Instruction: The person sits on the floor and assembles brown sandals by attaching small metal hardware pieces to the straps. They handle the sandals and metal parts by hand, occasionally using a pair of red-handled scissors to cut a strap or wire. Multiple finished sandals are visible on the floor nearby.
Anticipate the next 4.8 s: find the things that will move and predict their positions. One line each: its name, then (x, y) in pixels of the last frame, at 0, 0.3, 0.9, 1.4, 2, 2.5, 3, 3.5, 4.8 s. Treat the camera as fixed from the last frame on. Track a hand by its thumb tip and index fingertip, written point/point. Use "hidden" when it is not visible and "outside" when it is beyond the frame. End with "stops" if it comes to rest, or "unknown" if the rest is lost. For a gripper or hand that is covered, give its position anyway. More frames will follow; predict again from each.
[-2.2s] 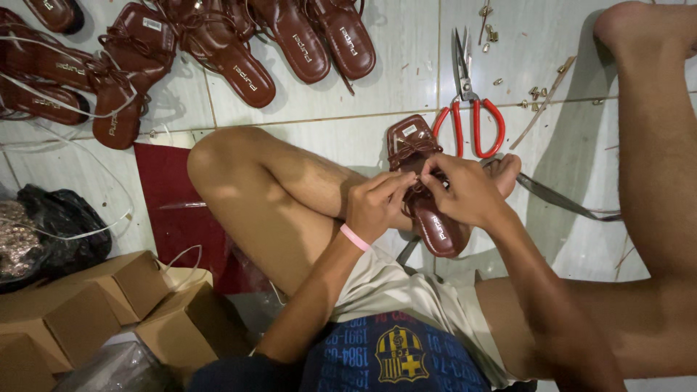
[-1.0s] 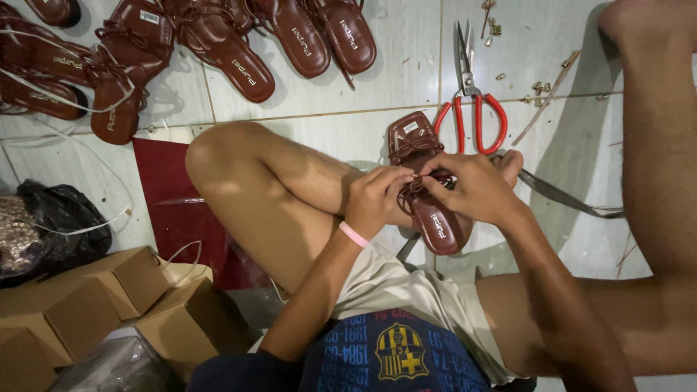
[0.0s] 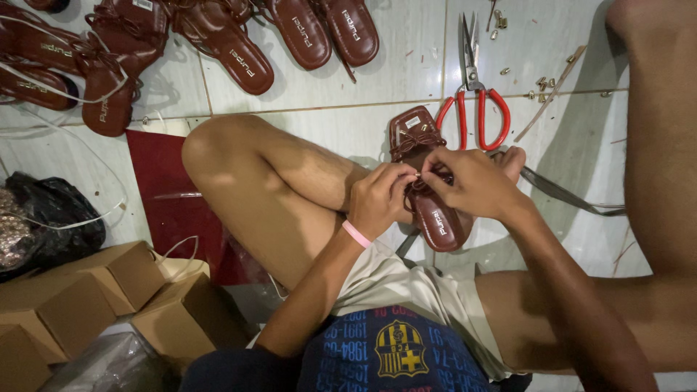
left hand: (409, 176)/(409, 172) (411, 177)/(410, 172) (409, 176)/(409, 170) (409, 176)/(410, 172) (414, 178)/(411, 169) (412, 178)/(412, 171) (410, 176)/(411, 171) (410, 175)/(406, 155) (430, 165)/(428, 158)
right hand: (428, 179)/(429, 168) (433, 181)/(435, 168) (427, 179)/(429, 169) (426, 180)/(428, 171) (428, 183)/(429, 171) (427, 180)/(429, 171) (426, 179)/(426, 171) (468, 162)/(463, 143) (508, 25)/(520, 2)

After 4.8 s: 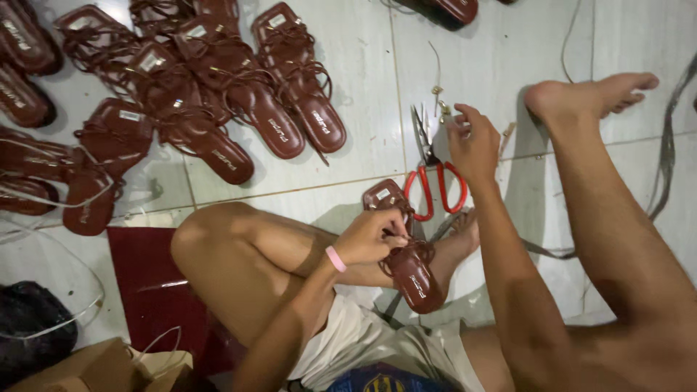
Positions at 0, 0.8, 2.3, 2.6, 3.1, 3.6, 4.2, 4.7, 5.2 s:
brown strappy sandal: (402, 247) (398, 259) (398, 259) (398, 259) (398, 259) (404, 262) (404, 258) stops
left hand: (404, 242)/(401, 235) (382, 200)/(383, 194) (350, 178)/(352, 175) (351, 177)/(350, 170) (381, 194)/(383, 188) (400, 229)/(400, 225) (398, 232)/(401, 232) stops
right hand: (450, 123)/(456, 107) (460, 154)/(468, 149) (384, 168)/(391, 157) (380, 152)/(383, 147) (424, 199)/(427, 189) (416, 233)/(413, 227) (408, 233)/(409, 224) (399, 251)/(407, 243) (403, 246)/(404, 241)

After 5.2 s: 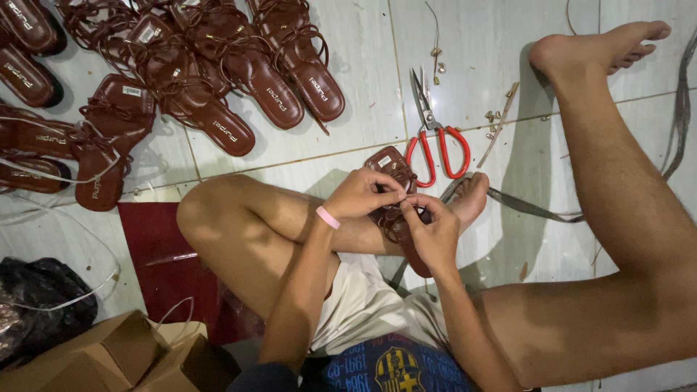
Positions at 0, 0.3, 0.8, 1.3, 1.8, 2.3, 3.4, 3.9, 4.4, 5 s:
left hand: (400, 196)/(401, 194) (400, 199)/(406, 189) (401, 198)/(402, 195) (401, 197)/(403, 196) (369, 186)/(368, 181) (360, 198)/(361, 186) (380, 204)/(382, 199) (384, 207)/(386, 199) (377, 201)/(382, 195) (379, 203)/(381, 191)
right hand: (406, 204)/(407, 201) (406, 207)/(409, 203) (406, 207)/(409, 203) (405, 207)/(408, 202) (409, 197)/(407, 197) (406, 190)/(406, 196) (405, 190)/(403, 193) (403, 215)/(401, 196) stops

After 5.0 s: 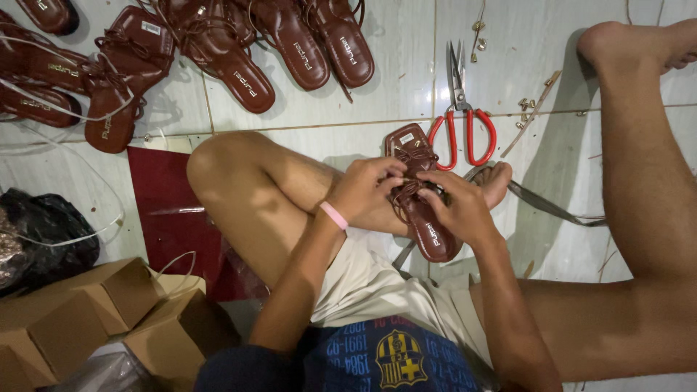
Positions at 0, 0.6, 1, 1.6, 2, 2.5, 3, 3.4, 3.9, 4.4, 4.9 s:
brown strappy sandal: (421, 194) (421, 194) (372, 197) (340, 192) (369, 192) (430, 242) (480, 184) (405, 201) (401, 195) (401, 194) (401, 189)
left hand: (400, 180)/(404, 167) (396, 173)/(393, 154) (354, 176)/(353, 154) (300, 168)/(297, 148) (337, 147)/(341, 141) (397, 214)/(398, 192) (356, 143)/(353, 133) (337, 107)/(338, 94) (339, 102)/(346, 91) (354, 110)/(347, 98) (358, 118)/(363, 112)
right hand: (423, 193)/(424, 173) (439, 165)/(444, 148) (441, 152)/(449, 140) (442, 182)/(445, 170) (436, 189)/(436, 176) (468, 200)/(448, 188) (470, 235)/(475, 212) (410, 233)/(409, 217) (409, 226)/(411, 216) (412, 232)/(417, 216) (425, 238)/(426, 216)

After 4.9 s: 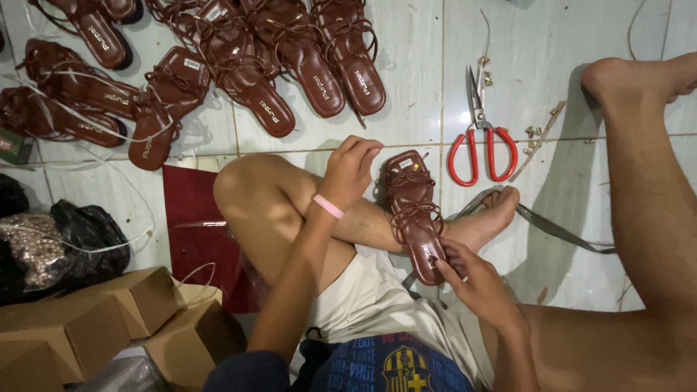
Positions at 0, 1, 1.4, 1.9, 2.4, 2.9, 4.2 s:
left hand: (376, 149)/(381, 144) (308, 123)/(309, 122) (389, 168)/(385, 158) (440, 192)/(449, 176) (428, 213)/(420, 208) (436, 230)/(432, 218) (432, 222)/(431, 217)
right hand: (439, 264)/(441, 243) (444, 264)/(447, 244) (466, 223)/(463, 215) (447, 196)/(449, 191) (444, 205)/(443, 204) (446, 210)/(443, 210) (441, 222)/(438, 216)

